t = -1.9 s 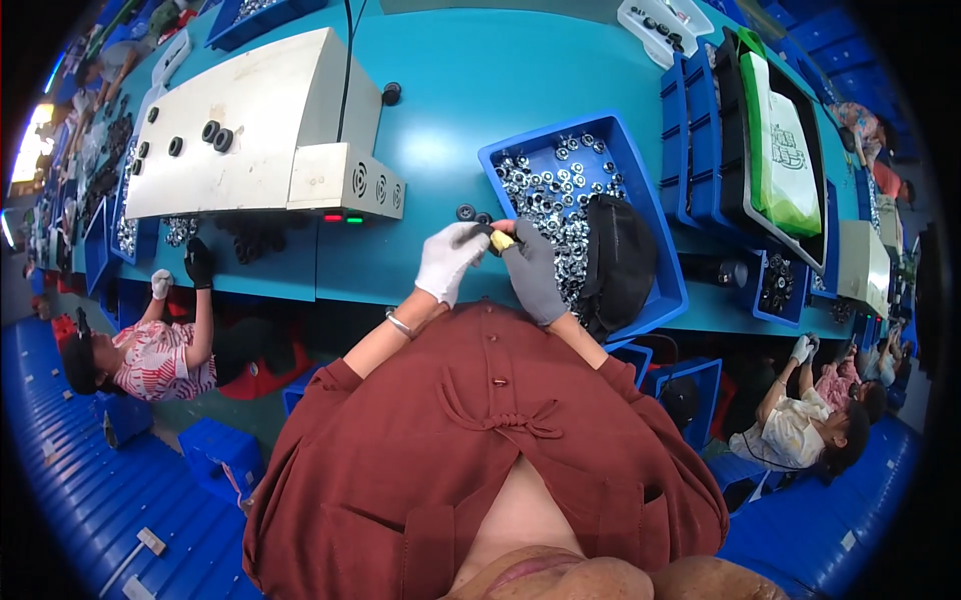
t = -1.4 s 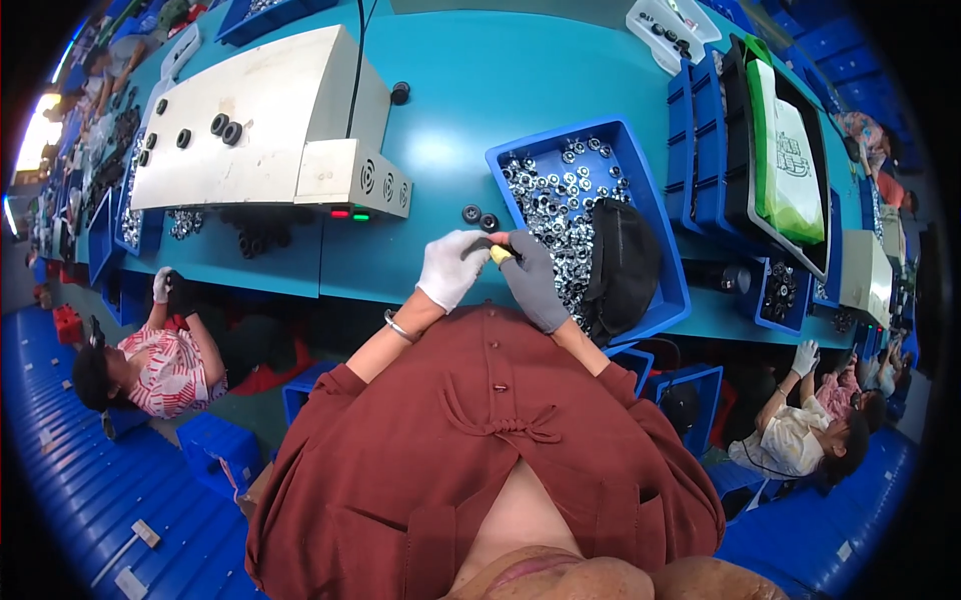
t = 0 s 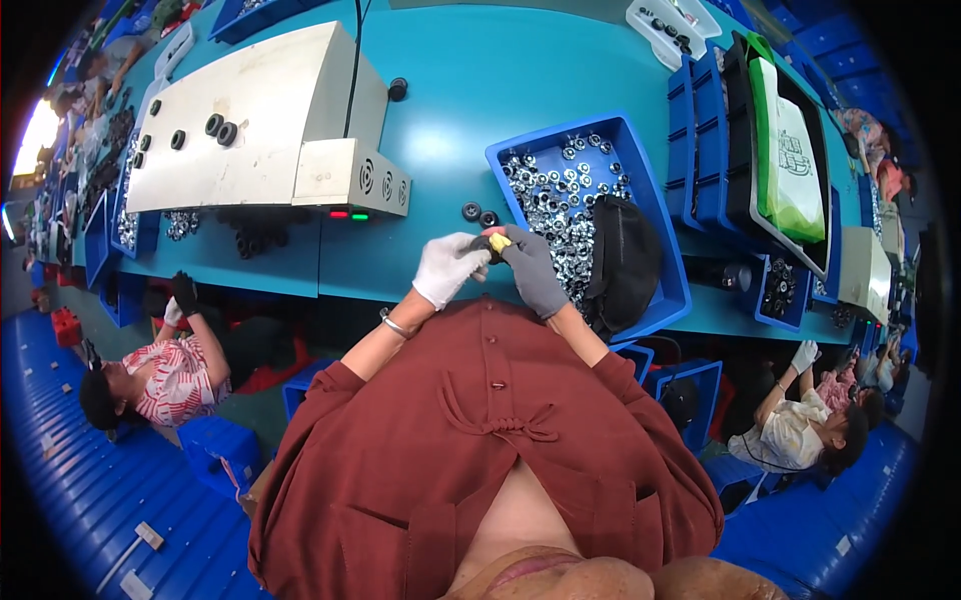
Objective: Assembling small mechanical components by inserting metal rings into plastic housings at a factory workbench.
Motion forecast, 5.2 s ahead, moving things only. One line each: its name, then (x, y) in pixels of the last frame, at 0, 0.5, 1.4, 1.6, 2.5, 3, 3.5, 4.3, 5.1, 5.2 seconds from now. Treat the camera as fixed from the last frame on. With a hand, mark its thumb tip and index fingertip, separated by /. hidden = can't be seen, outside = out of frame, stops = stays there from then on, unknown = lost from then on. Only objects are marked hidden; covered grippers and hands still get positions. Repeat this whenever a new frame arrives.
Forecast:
black wheel with chrome hub: (483, 243) (481, 248) (494, 253) (498, 240) (486, 246) (462, 262) (485, 260) (495, 273) (466, 257) (468, 258)
left hand: (487, 255)/(488, 250) (491, 260)/(486, 256) (498, 261)/(496, 246) (497, 256)/(495, 239) (478, 246)/(494, 250) (451, 249)/(478, 256) (470, 247)/(493, 249) (482, 271)/(487, 267) (454, 258)/(464, 256) (457, 258)/(467, 258)
right hand: (502, 246)/(485, 239) (497, 245)/(490, 245) (513, 243)/(504, 236) (524, 236)/(503, 225) (489, 264)/(488, 238) (470, 278)/(468, 251) (493, 277)/(486, 246) (515, 272)/(495, 264) (491, 260)/(472, 255) (490, 261)/(475, 254)

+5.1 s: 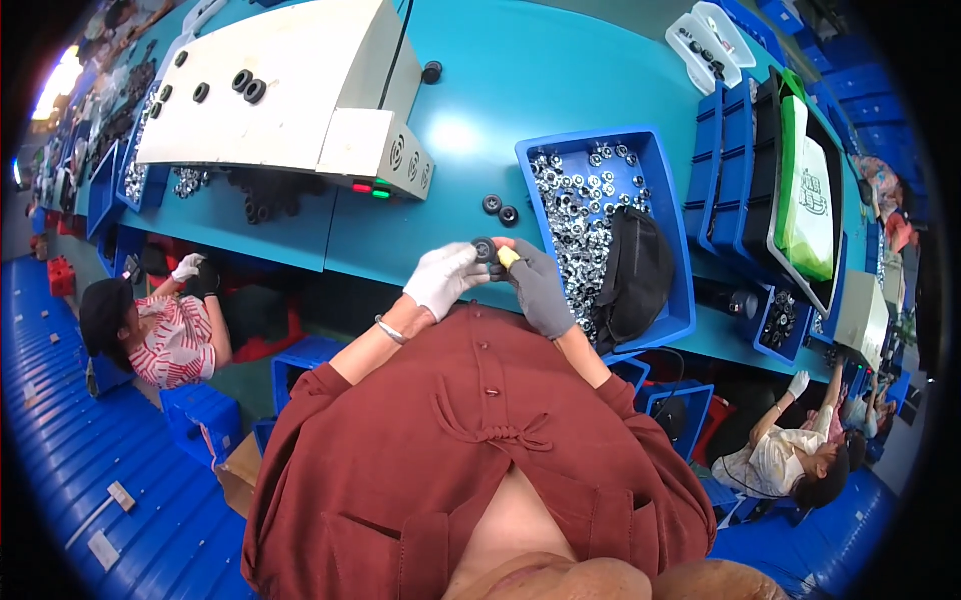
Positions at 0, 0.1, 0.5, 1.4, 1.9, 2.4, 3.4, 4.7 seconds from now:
black wheel with chrome hub: (483, 249) (485, 251) (489, 260) (503, 223) stops
black ring-shaped housing: hidden hidden hidden hidden hidden (370, 229) (523, 248) (519, 253)
chrome ring insert: hidden hidden hidden hidden hidden hidden (573, 197) (544, 234)
left hand: (471, 248)/(481, 248) (475, 249)/(483, 250) (481, 258)/(485, 263) (354, 170)/(348, 161) (319, 170)/(330, 155) (360, 228)/(365, 225) (496, 231)/(540, 230) (490, 251)/(533, 229)
right hand: (509, 256)/(490, 247) (507, 256)/(492, 247) (506, 264)/(493, 247) (507, 233)/(508, 211) (599, 222)/(606, 212) (605, 175)/(609, 168) (588, 208)/(574, 192) (559, 239)/(543, 222)

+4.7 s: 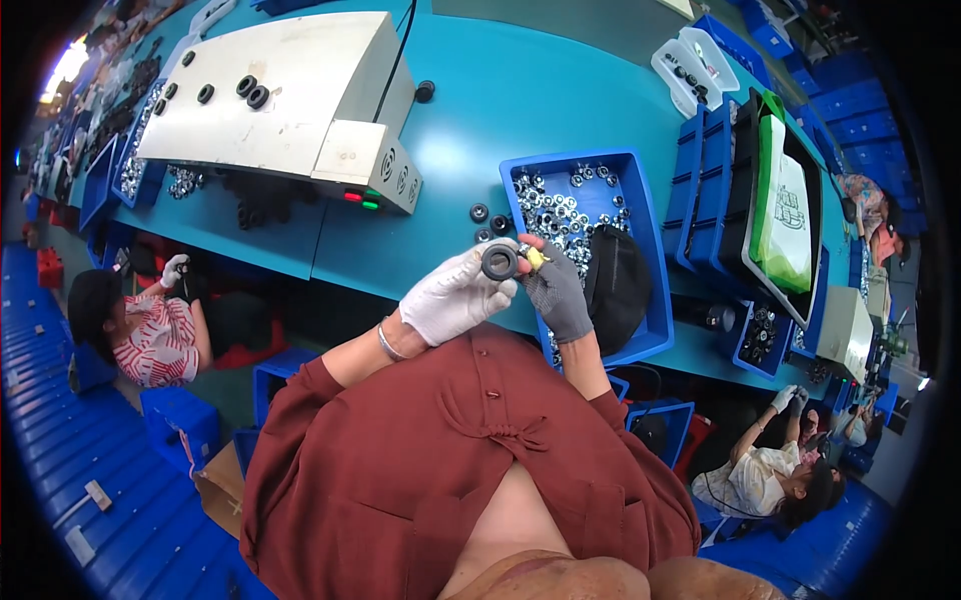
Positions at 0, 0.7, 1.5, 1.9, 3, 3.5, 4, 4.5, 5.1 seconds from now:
chrome ring insert: (524, 249) (530, 253) (509, 260) (531, 254) (554, 251) (547, 252) (536, 251) (513, 260) (499, 260)
left hand: (472, 259)/(513, 241) (494, 279)/(483, 243) (497, 283)/(500, 249) (495, 280)/(498, 247) (499, 280)/(501, 248) (500, 279)/(502, 246) (502, 277)/(504, 246) (500, 277)/(502, 243) (490, 253)/(499, 247)
right hand: (539, 254)/(524, 237) (545, 261)/(528, 245) (515, 270)/(509, 251) (535, 267)/(526, 242) (558, 265)/(550, 239) (554, 264)/(546, 241) (543, 263)/(534, 241) (522, 274)/(520, 247) (506, 276)/(506, 239)

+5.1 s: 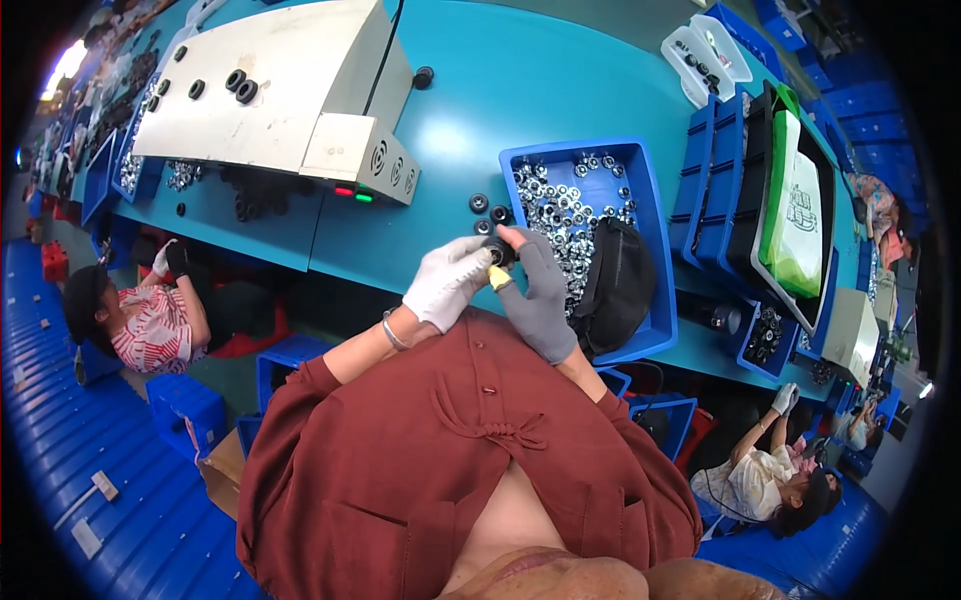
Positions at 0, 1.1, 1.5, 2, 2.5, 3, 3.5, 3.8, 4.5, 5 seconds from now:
black ring-shaped housing: (497, 252) (487, 239) (472, 238) (467, 243) (470, 241) (472, 243) (479, 255) (478, 259) (479, 252) (490, 260)
left hand: (486, 248)/(497, 240) (488, 247)/(485, 235) (475, 249)/(473, 235) (474, 251)/(471, 238) (474, 250)/(474, 238) (471, 252)/(474, 243) (474, 257)/(479, 263) (481, 270)/(481, 264) (477, 252)/(488, 260) (471, 242)/(501, 248)
right hand: (502, 272)/(502, 234) (505, 263)/(495, 233) (504, 258)/(491, 231) (499, 258)/(486, 237) (502, 253)/(483, 230) (495, 250)/(480, 234) (486, 269)/(474, 235) (495, 265)/(478, 246) (488, 269)/(480, 239) (491, 273)/(493, 246)

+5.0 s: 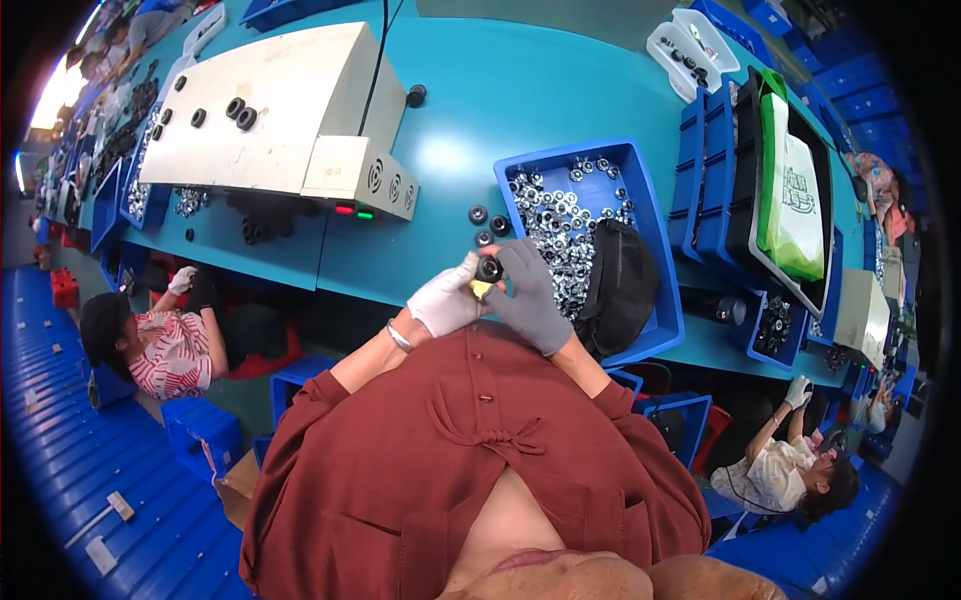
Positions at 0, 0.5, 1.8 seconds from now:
left hand: (470, 253)/(500, 257) (469, 255)/(494, 259) (481, 274)/(484, 276)
right hand: (492, 281)/(491, 254) (496, 286)/(491, 258) (509, 290)/(506, 272)

